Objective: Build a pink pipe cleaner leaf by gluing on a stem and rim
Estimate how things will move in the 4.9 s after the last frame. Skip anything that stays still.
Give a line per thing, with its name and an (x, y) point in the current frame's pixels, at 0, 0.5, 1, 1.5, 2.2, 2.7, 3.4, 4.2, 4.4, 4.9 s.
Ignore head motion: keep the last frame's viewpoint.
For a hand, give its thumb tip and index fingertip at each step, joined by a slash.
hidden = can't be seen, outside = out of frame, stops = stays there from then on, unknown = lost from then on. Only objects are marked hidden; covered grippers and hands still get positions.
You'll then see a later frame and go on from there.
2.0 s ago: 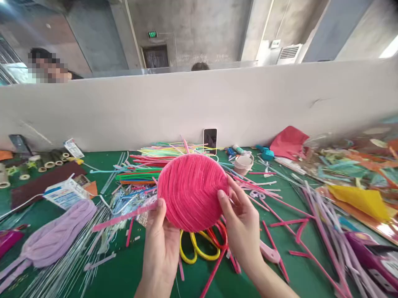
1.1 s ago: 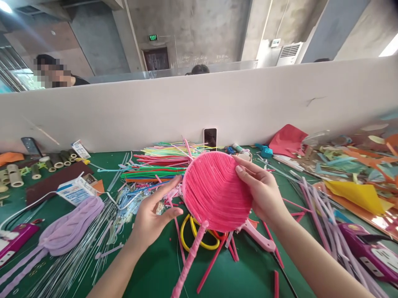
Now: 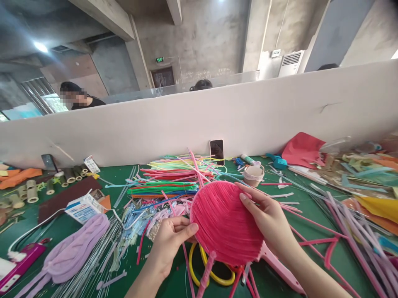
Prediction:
round pink pipe cleaner leaf with stem: (226, 223) (224, 233) (221, 242) (219, 247) (220, 251) (219, 258) (220, 257) (224, 256) stops
left hand: (201, 226)/(199, 230) (195, 218)/(192, 225) (193, 217)/(189, 224) (197, 213)/(193, 218) (197, 213)/(193, 213) (176, 196)/(168, 222) (176, 201)/(167, 221) (177, 210)/(178, 219) (177, 212)/(172, 222) (182, 212)/(181, 221)
right hand: (239, 191)/(234, 183) (234, 198)/(228, 189) (230, 205)/(224, 195) (229, 209)/(222, 198) (228, 212)/(219, 204) (227, 215)/(218, 205) (228, 214)/(218, 205) (235, 213)/(226, 201) stops

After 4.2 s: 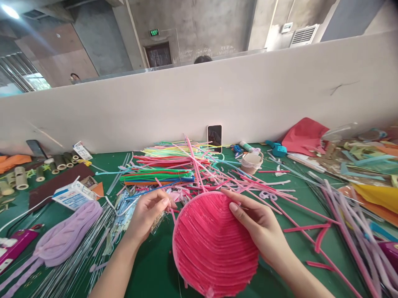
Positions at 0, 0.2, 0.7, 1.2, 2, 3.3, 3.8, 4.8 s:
round pink pipe cleaner leaf with stem: (215, 243) (215, 243) (216, 242) (214, 240) (211, 241) (183, 195) (194, 202) (202, 190)
left hand: (168, 198)/(169, 208) (168, 200)/(163, 210) (174, 200)/(173, 209) (188, 197)/(192, 190) (209, 198)/(210, 194) (169, 200)/(167, 194) (177, 211)/(178, 200) (188, 218)/(187, 220)
right hand: (229, 201)/(220, 188) (229, 202)/(220, 189) (229, 201)/(221, 190) (226, 201)/(217, 191) (219, 202)/(216, 189) (248, 211)/(241, 210) (221, 199)/(213, 199) (223, 195)/(221, 197)

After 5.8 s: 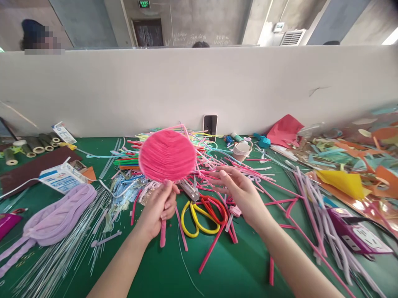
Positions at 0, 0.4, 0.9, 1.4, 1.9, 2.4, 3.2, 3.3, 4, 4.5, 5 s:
round pink pipe cleaner leaf with stem: (167, 156) (135, 151) (139, 152) (169, 153) (169, 154) (172, 151) (178, 148) (182, 143) (182, 141) (181, 145) (192, 151)
pink hot glue gun: (236, 211) (236, 211) (236, 211) (236, 211) (236, 211) (253, 202) (230, 166) (224, 171) (227, 168) (236, 163) (217, 178)
long light pink pipe cleaner: (177, 214) (177, 214) (181, 201) (213, 227) stops
left hand: (174, 181)/(178, 194) (145, 173)/(149, 177) (148, 174)/(153, 177) (168, 179)/(171, 185) (171, 183)/(175, 187) (173, 182)/(177, 187) (180, 186)/(185, 195) (185, 187)/(189, 196) (192, 183)/(194, 196) (180, 180)/(189, 191) (189, 182)/(194, 194)
right hand: (220, 170)/(214, 170) (207, 188)/(204, 191) (171, 180)/(172, 182) (213, 207)/(209, 197) (252, 216)/(251, 205) (260, 215)/(260, 207) (221, 179)/(225, 185) (207, 179)/(210, 183) (203, 171)/(211, 178) (227, 180)/(230, 184) (211, 196)/(217, 200)

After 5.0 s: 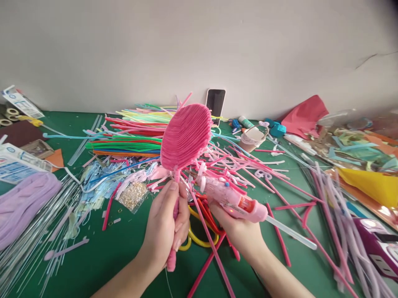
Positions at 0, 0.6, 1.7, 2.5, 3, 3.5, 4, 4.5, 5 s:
round pink pipe cleaner leaf with stem: (186, 137) (191, 140) (193, 139) (194, 141) stops
pink hot glue gun: (230, 197) (227, 198) (242, 200) (240, 202) (240, 202) (239, 202) (236, 202) (233, 203) (230, 201)
right hand: (210, 201)/(217, 209) (211, 204)/(219, 209) (220, 204)/(234, 212) (217, 204)/(231, 213) (217, 203)/(231, 212) (217, 204)/(228, 212) (214, 204)/(226, 213) (214, 205)/(220, 210) (214, 204)/(222, 211)

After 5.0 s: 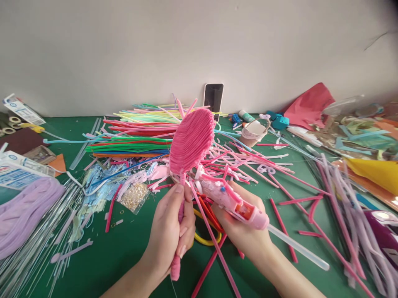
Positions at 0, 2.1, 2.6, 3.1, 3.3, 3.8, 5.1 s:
round pink pipe cleaner leaf with stem: (192, 141) hidden (215, 190) (211, 175) (211, 168) (216, 168) (216, 167)
pink hot glue gun: (230, 199) (394, 214) (290, 176) (274, 168) (269, 159) (292, 154) (288, 139)
right hand: (215, 202)/(224, 209) (298, 205)/(294, 220) (247, 195)/(243, 174) (238, 174)/(244, 175) (235, 167)/(242, 169) (253, 162)/(254, 164) (293, 155)/(299, 164)

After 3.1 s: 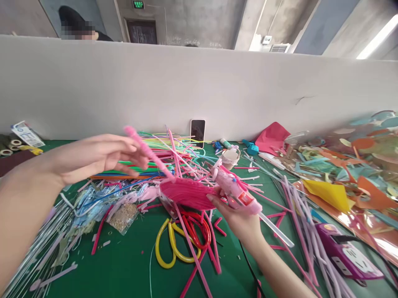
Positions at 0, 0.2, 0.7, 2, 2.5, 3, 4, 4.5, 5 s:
round pink pipe cleaner leaf with stem: (188, 194) (192, 189) (193, 189) (193, 188) (193, 188) (192, 186) (190, 183) stops
pink hot glue gun: (235, 189) (232, 182) (243, 178) (243, 167) (250, 171) (254, 175) (254, 178) (245, 172) (245, 173)
left hand: (151, 136)/(153, 133) (168, 128)/(161, 120) (177, 130)/(176, 128) (180, 130)/(180, 128) (180, 130)/(178, 128) (174, 132)/(174, 127) (160, 129)/(162, 128) stops
right hand: (211, 194)/(216, 195) (209, 188)/(215, 190) (220, 184)/(222, 186) (248, 179)/(251, 186) (251, 186)/(260, 196) (253, 188)/(264, 199) (231, 187)/(231, 185) (236, 185)/(251, 188) (236, 186)/(251, 189)

